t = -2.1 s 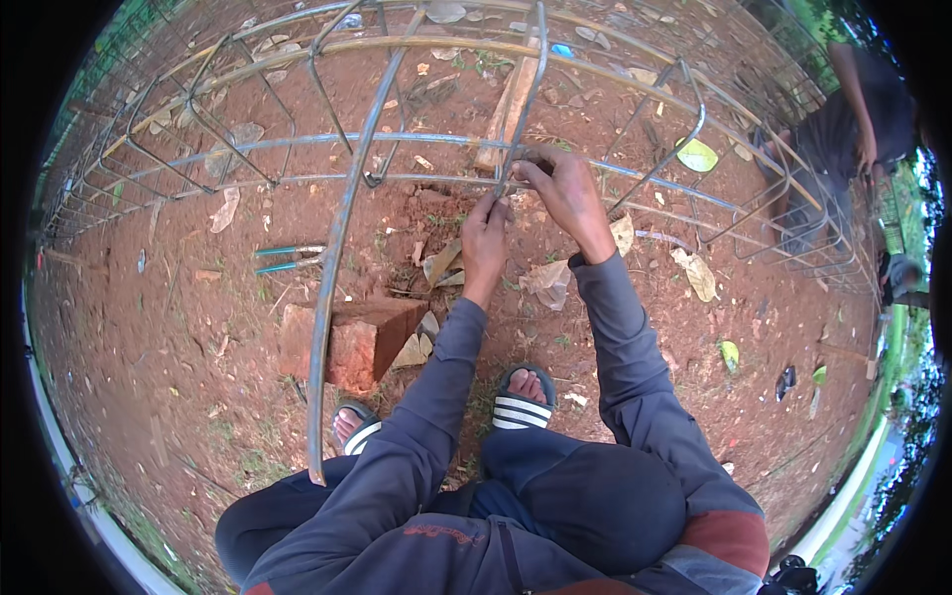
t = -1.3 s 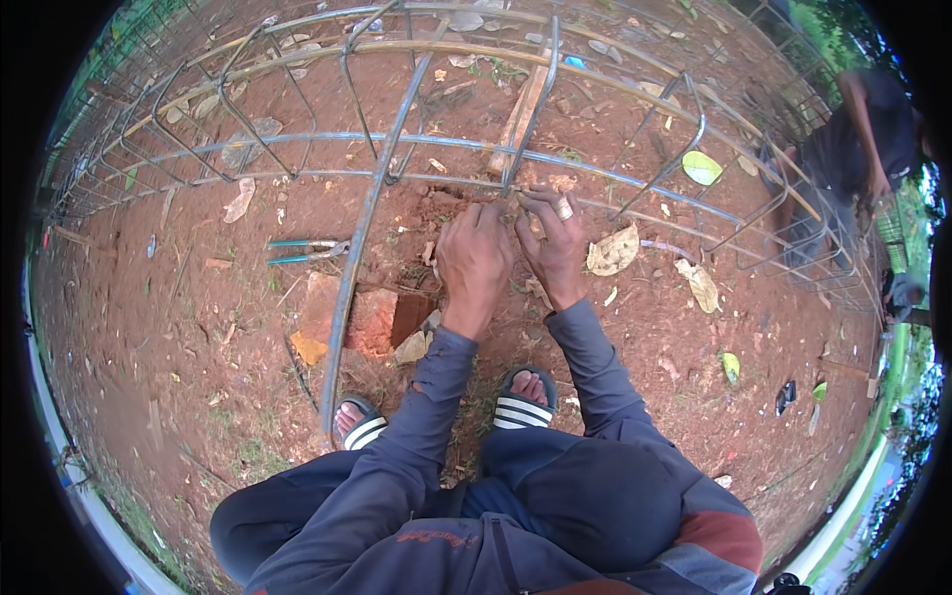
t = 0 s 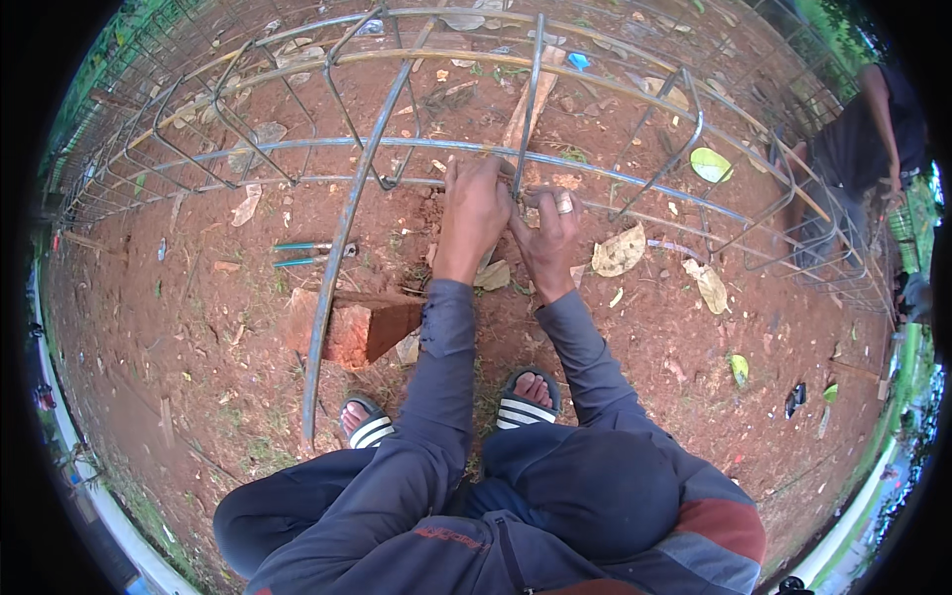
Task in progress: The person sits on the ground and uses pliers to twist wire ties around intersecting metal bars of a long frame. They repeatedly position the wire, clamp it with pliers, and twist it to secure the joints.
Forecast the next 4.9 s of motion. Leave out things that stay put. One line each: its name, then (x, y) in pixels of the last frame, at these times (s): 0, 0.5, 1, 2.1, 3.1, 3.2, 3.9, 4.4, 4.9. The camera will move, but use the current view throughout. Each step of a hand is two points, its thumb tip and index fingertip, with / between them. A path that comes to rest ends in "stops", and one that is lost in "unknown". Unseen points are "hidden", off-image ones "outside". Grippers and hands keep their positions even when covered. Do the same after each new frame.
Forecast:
green-handled pliers: (320, 253) (320, 253) (320, 253) (320, 253) (319, 279) (330, 270) (398, 406) (521, 295) (529, 280)
left hand: (490, 181)/(495, 179) (507, 213)/(508, 191) (498, 227)/(499, 217) (469, 380)/(457, 383) (295, 298)/(292, 272) (306, 291)/(302, 267) (376, 435)/(381, 425) (486, 336)/(515, 305) (487, 322)/(524, 295)
right hand: (511, 205)/(530, 200) (508, 208)/(531, 203) (518, 222)/(529, 215) (536, 205)/(525, 205) (443, 333)/(427, 328) (440, 333)/(424, 329) (438, 407)/(428, 393) (522, 308)/(512, 294) (526, 291)/(519, 292)

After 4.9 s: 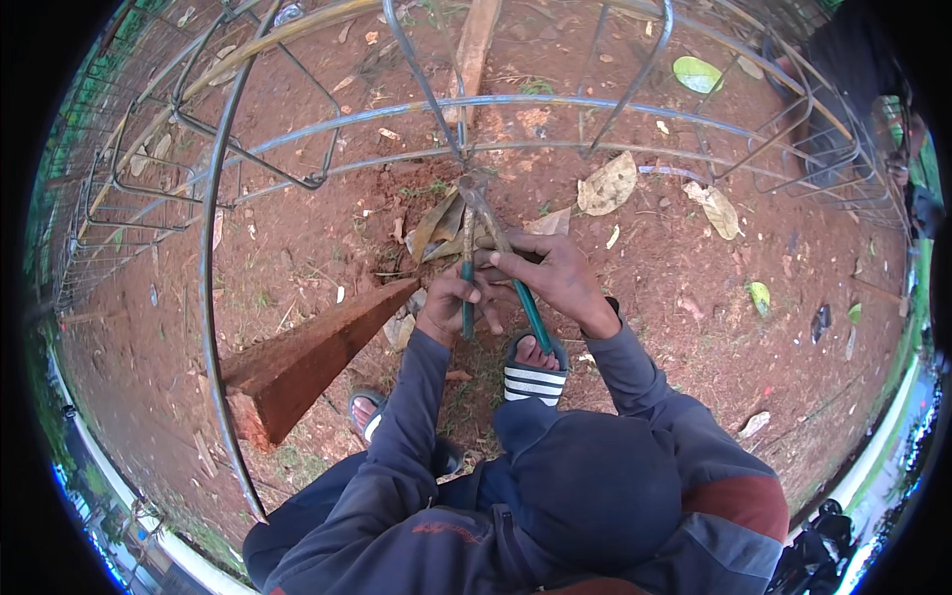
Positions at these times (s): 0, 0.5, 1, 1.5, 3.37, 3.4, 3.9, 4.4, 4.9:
green-handled pliers: (489, 253) (491, 244) (493, 239) (496, 242) (487, 268) (496, 279) (484, 235) (481, 267) (411, 222)
left hand: (466, 295)/(503, 256) (468, 290)/(504, 256) (485, 278)/(514, 240) (501, 266)/(531, 248) (464, 164)/(463, 218) (468, 165)/(464, 217) (527, 272)/(508, 261) (524, 316)/(551, 305) (408, 148)/(405, 171)
right hand: (497, 258)/(493, 258) (501, 253)/(494, 255) (498, 246)/(497, 241) (505, 244)/(509, 225) (548, 216)/(513, 224) (559, 219)/(523, 225) (480, 252)/(492, 214) (461, 207)/(457, 237) (551, 208)/(505, 234)

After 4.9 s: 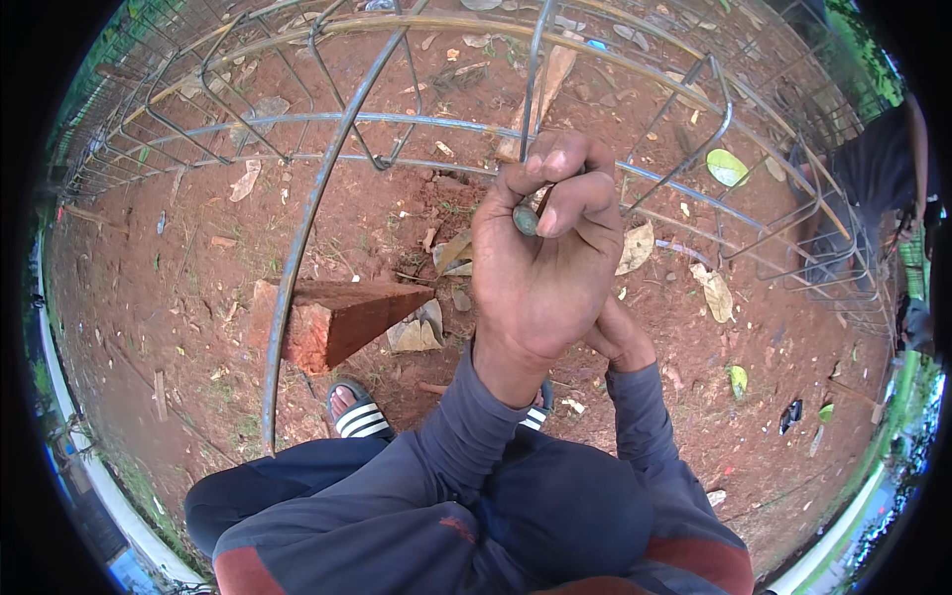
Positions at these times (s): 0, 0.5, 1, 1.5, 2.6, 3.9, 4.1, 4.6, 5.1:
green-handled pliers: (525, 219) (529, 268) (526, 281) (545, 280) (541, 297) (496, 268) (483, 270) (512, 294) (472, 291)
thin wire tie: (527, 192) (529, 193) (526, 196) (514, 199) (509, 206) (522, 195) (530, 188) stops
left hand: (526, 164)/(517, 180) (538, 306)/(522, 298) (544, 355)/(531, 338) (520, 213)/(528, 247) (528, 369)/(558, 368) (508, 334)/(500, 327) (478, 330)/(462, 314) (486, 350)/(503, 317) (449, 362)/(445, 361)
right hand: (588, 254)/(538, 268) (542, 291)/(550, 251) (520, 241)/(530, 271) (562, 252)/(549, 257) (552, 243)/(550, 269) (521, 271)/(478, 253) (461, 262)/(473, 251) (540, 269)/(543, 277) (444, 138)/(450, 129)

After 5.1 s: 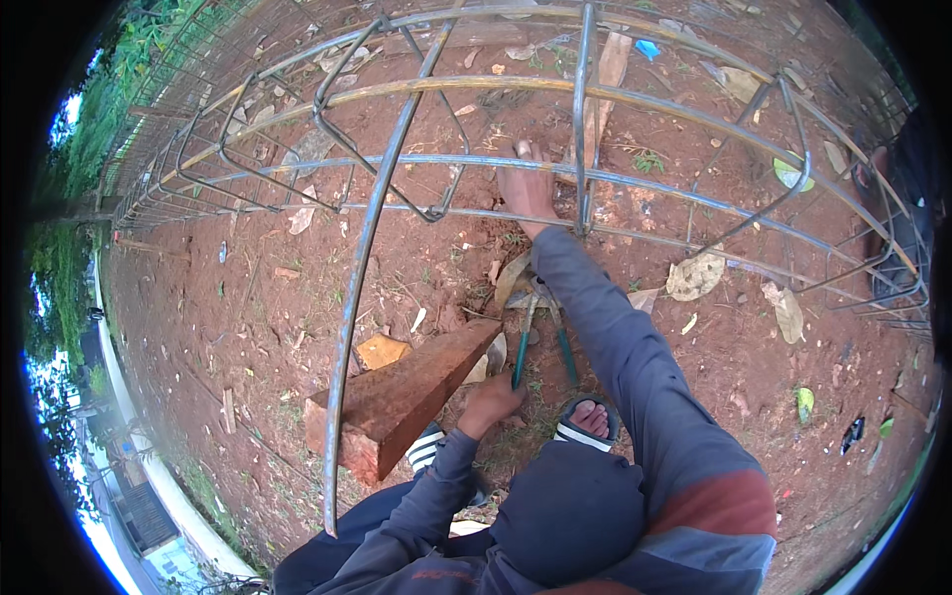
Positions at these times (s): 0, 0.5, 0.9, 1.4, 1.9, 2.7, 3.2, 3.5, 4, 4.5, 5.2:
bundle of tie wires: hidden hidden (586, 258) (643, 365) (679, 360) (748, 353) (785, 332) (780, 183) stops
thin wire tie: hidden hidden hidden hidden hidden (719, 375) (757, 358) (670, 368) (607, 364) (657, 280) (683, 250)
left hand: (519, 389)/(514, 387) (486, 433)/(474, 424) (506, 421)/(506, 395) (661, 346)/(668, 338) (691, 341)/(701, 328) (710, 431)/(708, 377) (750, 375)/(755, 368) (662, 376)/(673, 360) (609, 385)/(616, 358) (656, 290)/(657, 269) (671, 267)/(673, 253)
right hand: (503, 162)/(508, 152) (521, 131)/(525, 127) (601, 278)/(600, 269) (677, 401)/(661, 388) (718, 364)/(710, 351) (741, 336)/(724, 324) (788, 332)/(776, 316) (730, 320)/(758, 238) (671, 254)/(701, 152) (712, 252)/(737, 187) (702, 233)/(699, 220)

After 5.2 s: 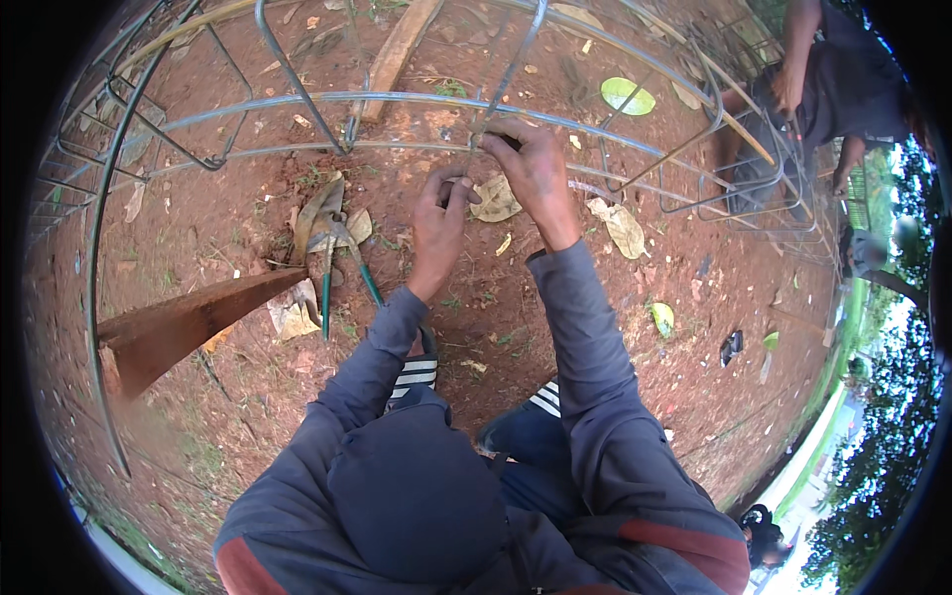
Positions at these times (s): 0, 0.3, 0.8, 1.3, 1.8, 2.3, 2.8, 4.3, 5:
thin wire tie: (470, 164) (462, 185) (457, 141) (455, 141) (455, 152) (461, 166) (457, 183) (469, 152) (469, 152)
left hand: (461, 184)/(465, 171) (444, 203)/(445, 189) (447, 133)/(448, 121) (440, 141)/(449, 132) (427, 148)/(429, 129) (450, 191)/(445, 158) (438, 203)/(445, 192) (326, 302)/(304, 276) (317, 294)/(301, 287)
right hand: (485, 140)/(484, 130) (487, 159)/(488, 148) (460, 166)/(475, 151) (459, 160)/(474, 148) (469, 167)/(481, 153) (470, 172)/(480, 159) (470, 194)/(479, 169) (397, 225)/(396, 219) (361, 280)/(377, 256)

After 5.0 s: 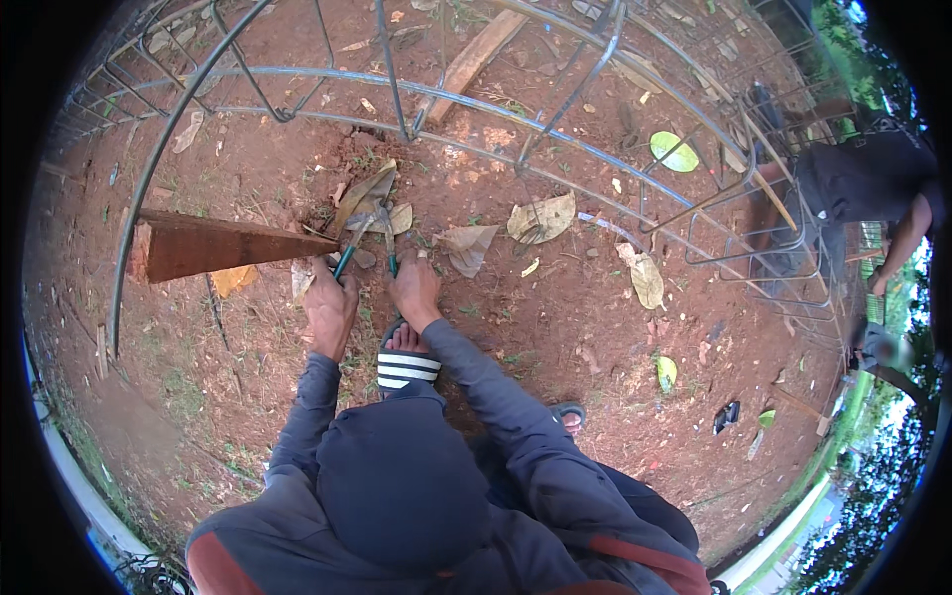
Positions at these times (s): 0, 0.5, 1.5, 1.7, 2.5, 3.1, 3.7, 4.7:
green-handled pliers: (372, 245) (488, 257) (526, 263) (518, 261) (502, 245) (485, 263) (504, 250) (472, 216)
thin wire tie: (519, 170) (519, 170) (524, 172) (517, 169) (515, 173) (517, 175) (526, 176) (498, 166)
left hand: (343, 272)/(329, 261) (445, 268)/(445, 284) (522, 280)/(548, 279) (510, 291)/(547, 297) (515, 288)/(510, 267) (455, 338)/(487, 342) (468, 260)/(517, 247) (457, 287)/(446, 262)
right hand: (387, 270)/(408, 251) (505, 300)/(517, 267) (523, 271)/(538, 250) (519, 266)/(526, 250) (482, 248)/(519, 228) (490, 225)/(486, 249) (514, 205)/(503, 223) (437, 212)/(448, 221)

